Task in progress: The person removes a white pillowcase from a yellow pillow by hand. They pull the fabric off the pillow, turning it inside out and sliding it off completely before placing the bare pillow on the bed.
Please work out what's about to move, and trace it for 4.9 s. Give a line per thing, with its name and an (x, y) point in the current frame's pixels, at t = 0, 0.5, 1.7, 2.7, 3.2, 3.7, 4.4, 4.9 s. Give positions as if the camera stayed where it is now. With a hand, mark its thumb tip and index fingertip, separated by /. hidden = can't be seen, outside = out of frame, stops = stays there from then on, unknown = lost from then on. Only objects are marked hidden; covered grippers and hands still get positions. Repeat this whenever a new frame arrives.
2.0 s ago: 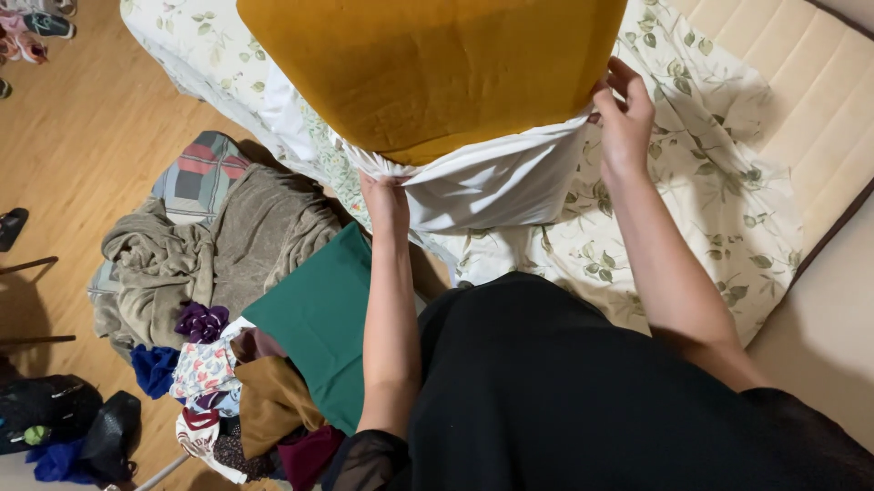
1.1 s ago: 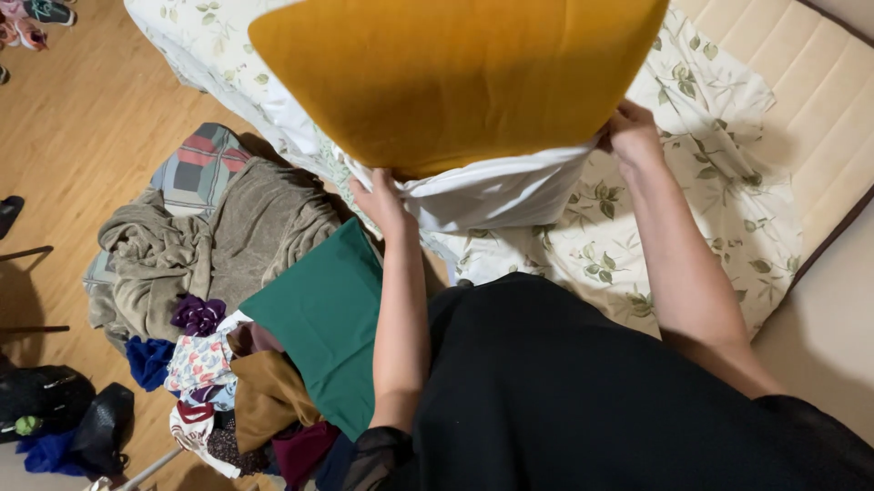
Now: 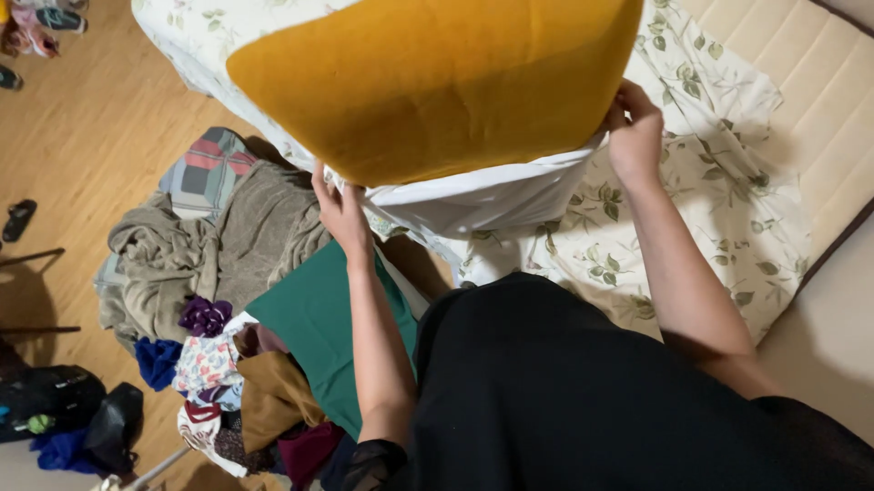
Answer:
yellow pillow: (451, 102) (464, 106) (460, 93) (460, 93) (459, 80) (447, 86) stops
white pillowcase: (485, 198) (474, 203) (483, 193) (491, 186) (482, 170) (485, 184) (499, 183) (494, 184)
left hand: (339, 185)/(320, 161) (341, 166)/(341, 172) (405, 169)/(354, 179) (446, 186)/(434, 181) (450, 163)/(457, 156) (449, 170)/(456, 155) (423, 164)/(456, 152) (467, 160)/(455, 166)
right hand: (611, 103)/(600, 84) (604, 121)/(601, 123) (598, 121)/(604, 110) (542, 156)/(596, 141) (539, 160)/(548, 147) (567, 135)/(594, 137) (549, 129)/(582, 118) (583, 137)/(590, 112)

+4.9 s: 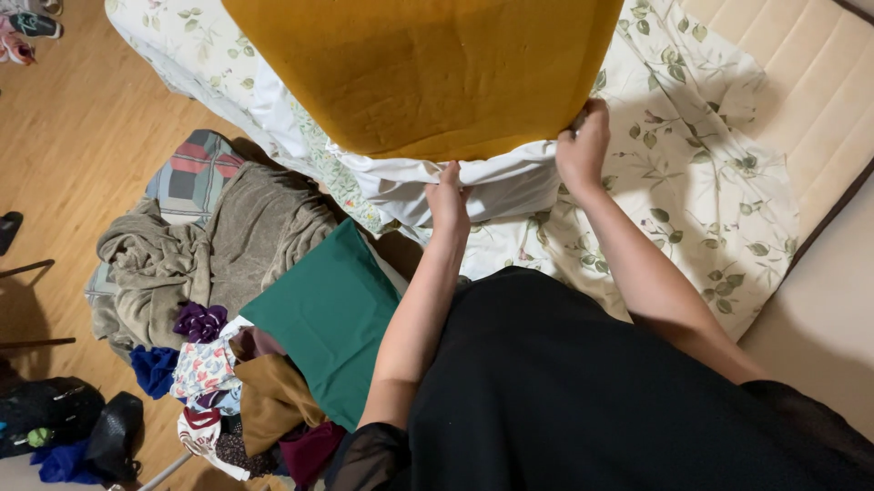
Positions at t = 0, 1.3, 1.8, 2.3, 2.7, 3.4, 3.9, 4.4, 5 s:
yellow pillow: (437, 82) (437, 94) (435, 97) (455, 101) (453, 99) (443, 93) (446, 91) (450, 89) (445, 105)
white pillowcase: (485, 181) (485, 191) (486, 188) (485, 194) (490, 193) (469, 193) (454, 193) (455, 194) (451, 212)
left hand: (456, 158)/(445, 165) (390, 194)/(387, 184) (383, 177)/(384, 171) (404, 183)/(378, 177) (469, 200)/(455, 186) (432, 187)/(418, 169) (381, 168)/(323, 148) (352, 159)/(336, 138) (372, 199)/(377, 187)
right hand: (572, 131)/(578, 106) (580, 136)/(588, 96) (584, 113)/(574, 100) (586, 120)/(581, 116) (597, 120)/(596, 106) (501, 183)/(502, 180) (499, 184)/(499, 182) (501, 176)/(501, 176) (492, 192)/(490, 181)

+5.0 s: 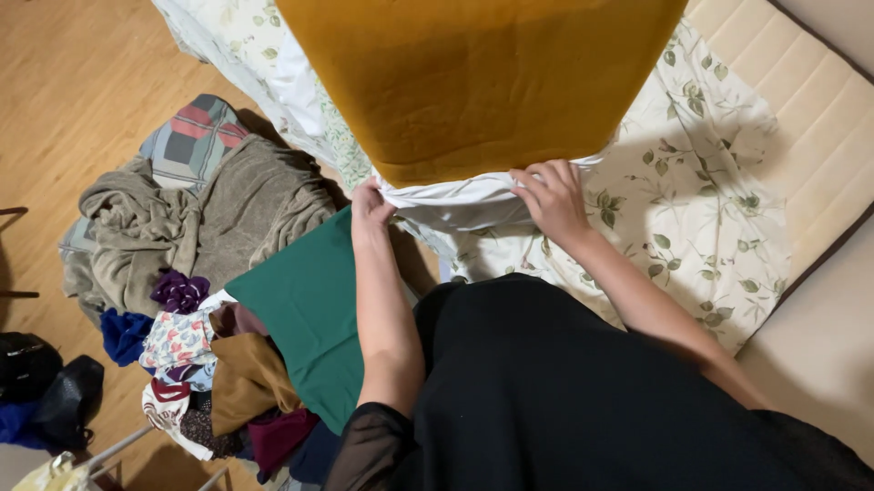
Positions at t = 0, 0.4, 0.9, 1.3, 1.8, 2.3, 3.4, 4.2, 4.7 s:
white pillowcase: (467, 202) (462, 200) (466, 199) (457, 185) (491, 191) (501, 194) (503, 202) (464, 184) (466, 189)
left hand: (389, 178)/(395, 167) (376, 154)/(384, 150) (377, 166)/(361, 170) (478, 166)/(465, 189) (437, 174)/(464, 166) (440, 181)/(463, 172) (490, 173)/(486, 194) (532, 201)/(529, 189) (521, 207)/(527, 198)
right hand: (513, 186)/(513, 176) (520, 201)/(505, 189) (513, 206)/(505, 188) (512, 206)/(508, 189) (554, 165)/(579, 159) (575, 155)/(611, 115) (604, 152)/(602, 151) (595, 185)/(583, 169) (599, 165)/(615, 148)

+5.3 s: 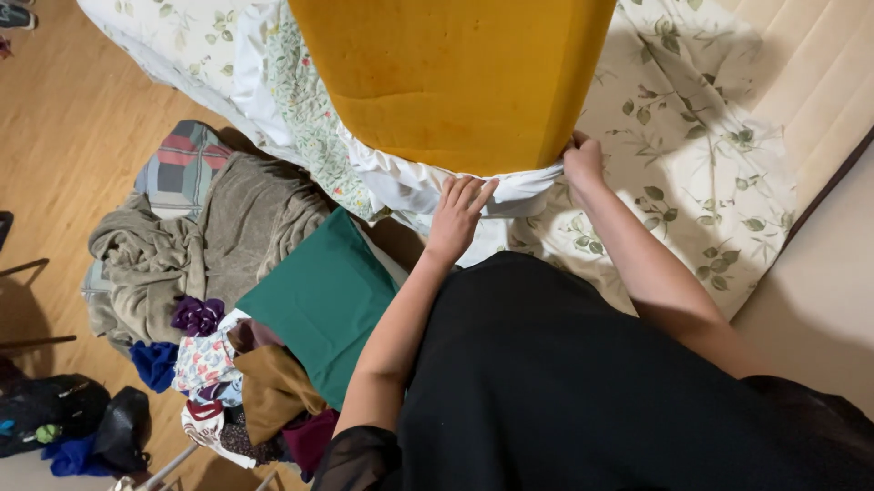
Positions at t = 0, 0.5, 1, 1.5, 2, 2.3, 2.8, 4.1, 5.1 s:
yellow pillow: (451, 89) (432, 85) (417, 109) (426, 212) (399, 248) (401, 264) (374, 279) (421, 285) (407, 244)
white pillowcase: (430, 191) (424, 191) (669, 210) (697, 80) (527, 60) (499, 56) (499, 65) (437, 88) (367, 101)
left hand: (478, 215)/(496, 181) (501, 210)/(500, 189) (528, 205)/(515, 137) (533, 194)/(502, 138) (488, 171)/(440, 143) (472, 191)/(436, 167) (480, 210)/(438, 185) (429, 235)/(419, 222) (318, 219)/(341, 224)
right hand: (564, 141)/(566, 130) (554, 167)/(540, 156) (551, 160)/(548, 169) (519, 182)/(529, 165) (511, 159)/(495, 145) (508, 139)/(497, 128) (475, 203)/(466, 190) (464, 177)/(471, 187) (466, 147)/(456, 136)

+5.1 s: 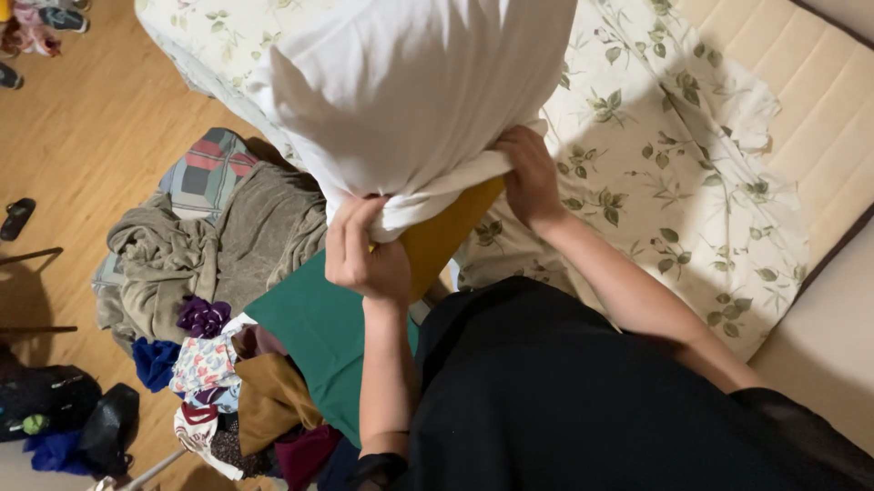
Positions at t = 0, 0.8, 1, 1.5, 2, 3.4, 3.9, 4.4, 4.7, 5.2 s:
yellow pillow: (440, 235) (504, 234) (488, 250) (490, 238) (499, 234) (515, 254) (528, 249) (511, 245) (525, 255) (531, 258)
white pillowcase: (423, 95) (454, 103) (500, 107) (472, 113) (462, 106) (459, 121) (448, 130) (432, 141) (437, 135) (438, 144)
left hand: (370, 192)/(389, 200) (484, 213)/(481, 186) (466, 185)/(476, 175) (462, 196)/(461, 190) (459, 198)/(457, 177) (501, 217)/(494, 207) (494, 207)/(501, 196) (498, 197)/(492, 207) (514, 217)/(485, 205) (521, 230)/(497, 216)
right hand: (502, 155)/(495, 143) (508, 175)/(503, 178) (481, 208)/(485, 178) (534, 191)/(543, 178) (543, 193)/(536, 190) (554, 206)/(560, 202) (553, 215)/(552, 210) (539, 190)/(553, 165) (553, 186)/(550, 183) (553, 190)/(544, 159)

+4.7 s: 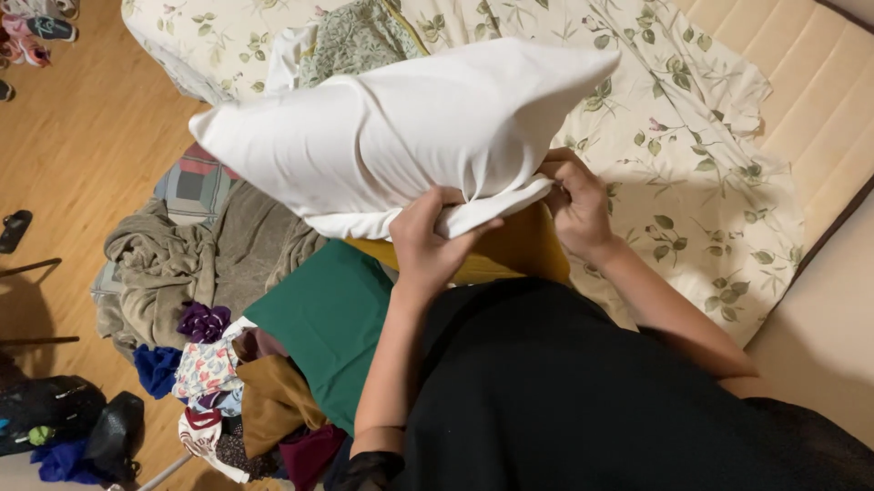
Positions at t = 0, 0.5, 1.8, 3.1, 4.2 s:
yellow pillow: (508, 252) (513, 256) (517, 255) (486, 244) (491, 259)
white pillowcase: (410, 136) (411, 146) (413, 158) (462, 132) (507, 123)
left hand: (492, 216)/(462, 205) (501, 228)/(476, 216) (497, 230)/(487, 214) (414, 210)/(416, 194) (478, 228)/(447, 206)
right hand: (533, 180)/(530, 177) (531, 185)/(519, 155) (555, 170)/(546, 202) (529, 176)/(522, 175) (492, 193)/(476, 192)

